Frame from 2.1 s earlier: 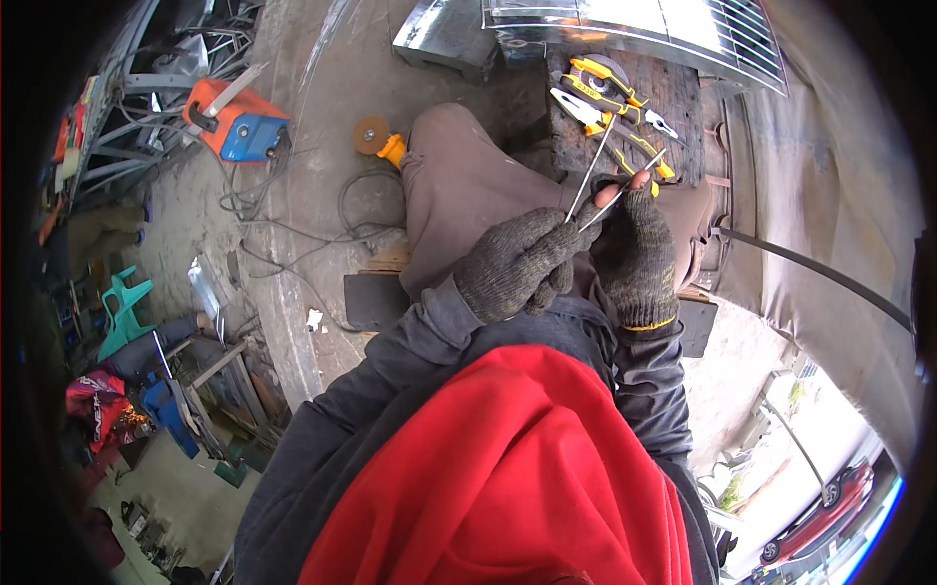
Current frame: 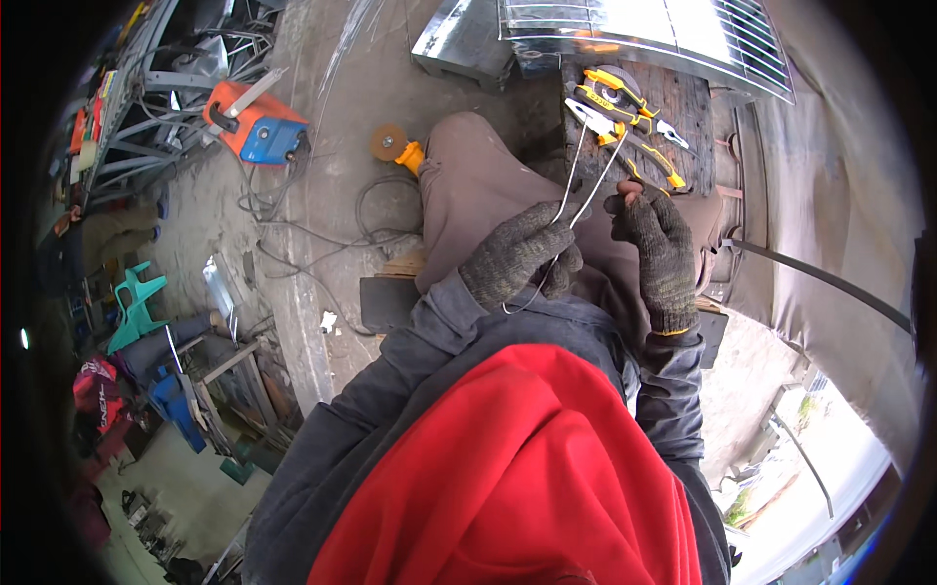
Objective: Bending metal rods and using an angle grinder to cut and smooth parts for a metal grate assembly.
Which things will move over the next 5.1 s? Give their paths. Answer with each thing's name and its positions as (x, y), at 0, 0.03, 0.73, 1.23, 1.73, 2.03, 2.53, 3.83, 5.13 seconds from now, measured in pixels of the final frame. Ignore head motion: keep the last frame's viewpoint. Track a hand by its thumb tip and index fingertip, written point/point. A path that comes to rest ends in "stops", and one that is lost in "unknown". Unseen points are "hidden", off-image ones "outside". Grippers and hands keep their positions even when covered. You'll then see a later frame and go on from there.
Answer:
U-shaped bent metal rod: (567, 219) (567, 219) (585, 222) (592, 239) (587, 239) (590, 251) (593, 269) (568, 200) (664, 129)
left hand: (559, 240)/(577, 224) (561, 242)/(579, 228) (579, 247)/(581, 226) (585, 263)/(594, 260) (572, 267)/(582, 254) (572, 277)/(584, 267) (583, 294)/(590, 287) (569, 223)/(581, 215) (670, 171)/(673, 140)
right hand: (631, 202)/(617, 192) (633, 202)/(620, 189) (662, 205)/(632, 203) (680, 202)/(634, 212) (670, 205)/(624, 216) (675, 211)/(625, 225) (661, 223)/(620, 247) (626, 231)/(610, 221) (650, 201)/(647, 193)

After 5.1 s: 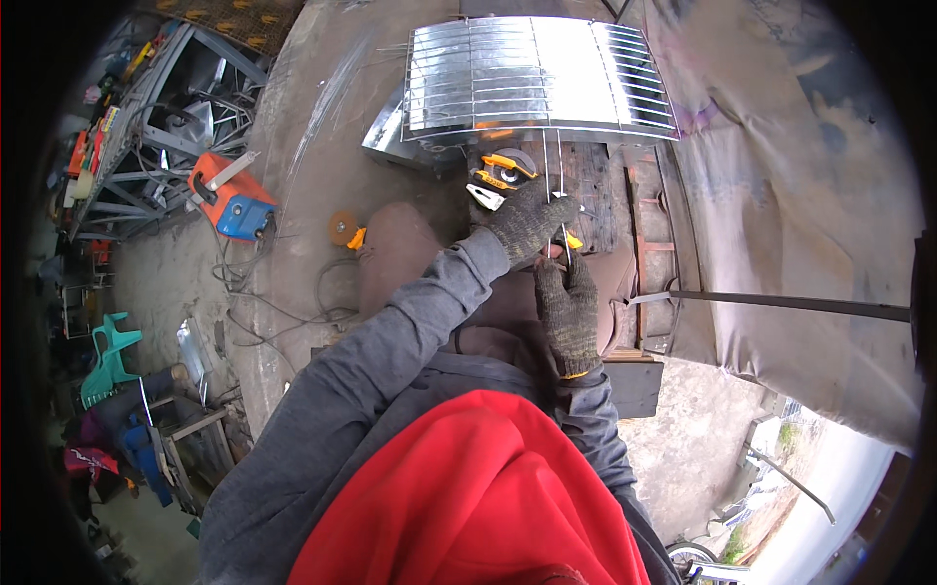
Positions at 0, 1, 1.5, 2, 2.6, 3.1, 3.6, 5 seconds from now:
U-shaped bent metal rod: (556, 197) (554, 172) (557, 168) (554, 164) (553, 141) (551, 139) (548, 135) (555, 146)
left hand: (569, 234)/(573, 206) (570, 168)/(570, 171) (524, 166)/(537, 168) (491, 123)/(505, 128) (495, 128)/(500, 130) (490, 152)/(497, 156) (529, 92)/(529, 80) (535, 101)/(554, 85)
right hand: (542, 265)/(543, 257) (540, 223)/(548, 212) (544, 221)/(553, 204) (543, 212)/(550, 198) (541, 180)/(547, 171) (539, 170)/(542, 164) (537, 170)/(540, 167) (543, 176)/(564, 164)

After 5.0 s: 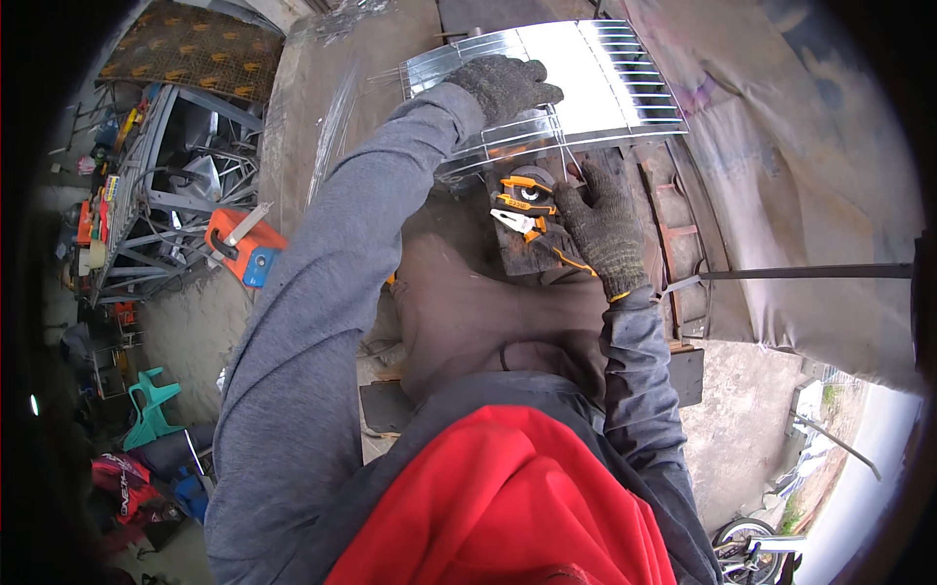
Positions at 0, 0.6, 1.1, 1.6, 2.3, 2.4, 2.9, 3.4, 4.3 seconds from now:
U-shaped bent metal rod: (565, 156) (577, 176) (572, 173) (570, 165) (561, 152) (560, 152) (559, 150) (558, 153) (549, 184)
left hand: (537, 113)/(552, 93) (527, 93)/(554, 92) (526, 92)/(550, 89) (531, 101)/(551, 91) (520, 90)/(564, 92) (516, 91)/(562, 94) (532, 98)/(560, 94) (530, 104)/(549, 95) (525, 108)/(539, 92)
right hand: (560, 191)/(578, 173) (647, 249)/(637, 240) (615, 176)/(572, 177) (593, 164)/(551, 173) (557, 181)/(556, 177) (556, 182)/(556, 178) (558, 178)/(557, 177) (550, 183)/(554, 179) (647, 287)/(637, 285)

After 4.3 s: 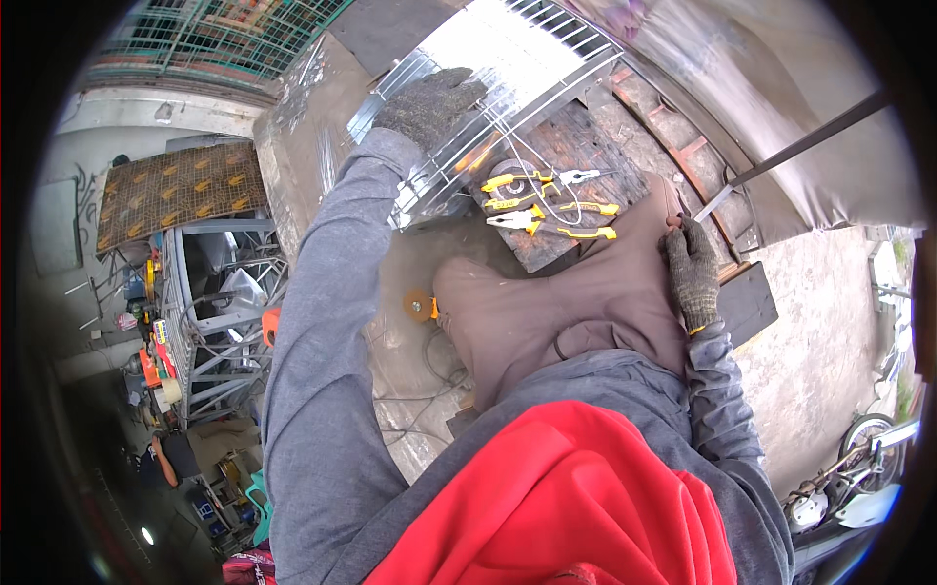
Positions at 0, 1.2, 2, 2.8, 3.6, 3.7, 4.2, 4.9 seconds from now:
U-shaped bent metal rod: (533, 168) (528, 161) (523, 151) (557, 251) (458, 430) stops
left hand: (472, 111)/(478, 88) (480, 112)/(485, 89) (473, 99)/(491, 86) (538, 256)/(532, 227) (480, 414)/(454, 414) (488, 414)/(455, 416) (482, 398)/(451, 416) (479, 403)/(451, 418)
right hand: (674, 226)/(665, 227) (670, 222)/(673, 216) (559, 178)/(542, 177) (613, 303)/(600, 288) (517, 377)/(510, 363) (512, 370)/(505, 357) (512, 361)/(507, 350) (455, 276)/(461, 274)

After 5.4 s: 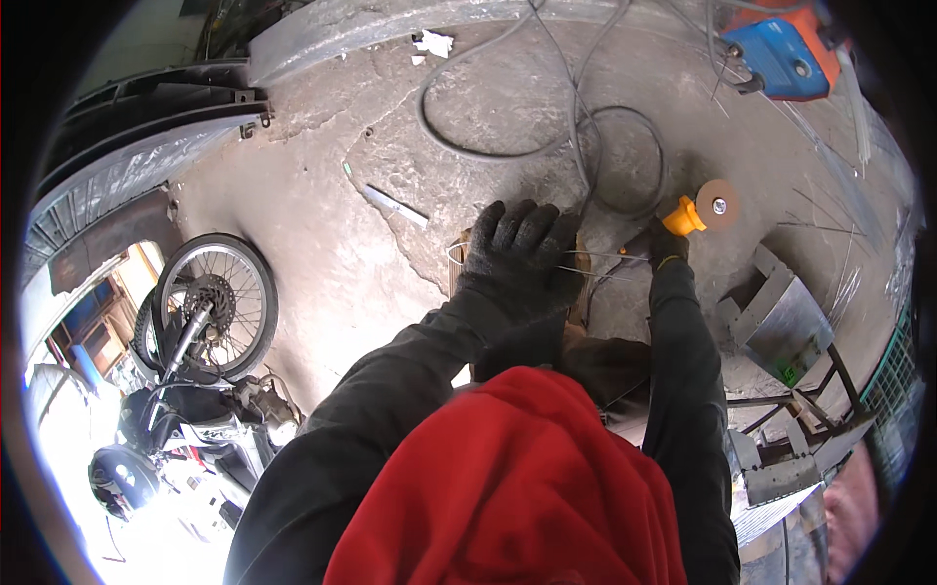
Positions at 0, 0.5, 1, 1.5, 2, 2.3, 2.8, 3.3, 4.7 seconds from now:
U-shaped bent metal rod: (542, 257) (551, 260) (548, 255) (549, 254) (551, 249) (546, 251) (537, 307) (537, 307) (552, 263)
yellow and black angle grinder: (678, 222) (704, 243) (813, 420) (778, 552) outside (654, 537) (635, 542) (636, 566) (624, 515)
left hand: (573, 277)/(574, 219) (574, 275)/(578, 215) (569, 256)/(571, 197) (571, 257)/(569, 197) (567, 254)/(566, 195) (573, 252)/(563, 189) (547, 502)/(573, 486) (555, 522)/(579, 501) (529, 256)/(541, 222)
right hand: (648, 207)/(656, 218) (688, 237)/(687, 242) (800, 371)/(817, 380) (784, 508)/(813, 486) outside (656, 531)/(681, 495) (629, 519)/(661, 503) (658, 557)/(675, 517) (615, 493)/(634, 475)

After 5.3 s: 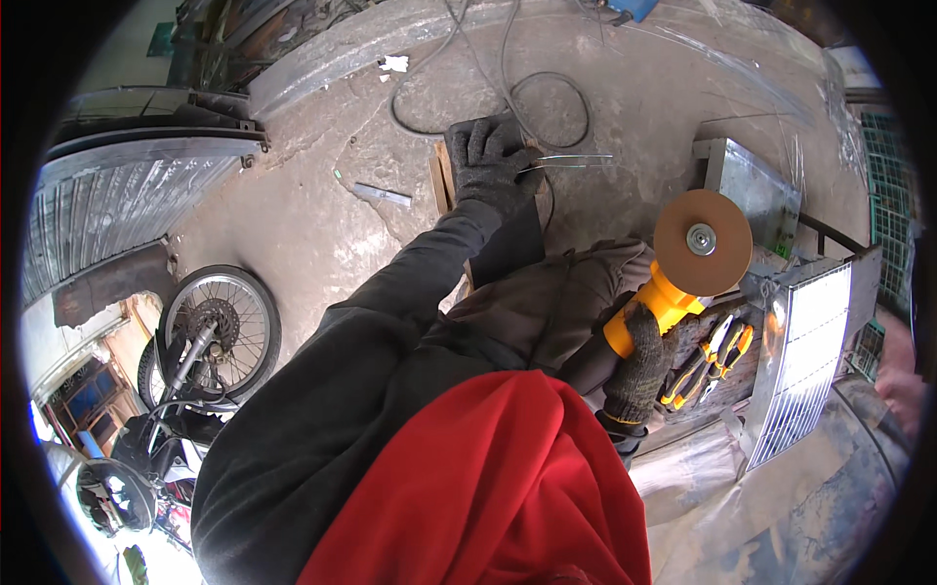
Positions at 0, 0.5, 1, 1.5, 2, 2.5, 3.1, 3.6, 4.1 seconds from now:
U-shaped bent metal rod: (534, 164) (512, 132) (515, 138) stops
yellow and black angle grinder: (654, 304) (667, 262) (644, 212) (622, 191) (627, 197) (619, 193) stops
left hand: (532, 173)/(535, 152) (509, 145)/(514, 121) (508, 154)/(516, 129) (513, 160)/(520, 136) (509, 163)/(522, 144) stops
right hand: (634, 309)/(650, 296) (646, 270)/(664, 254) (620, 231)/(634, 213) (598, 213)/(616, 195) (605, 220)/(621, 206) (597, 216)/(615, 200) stops

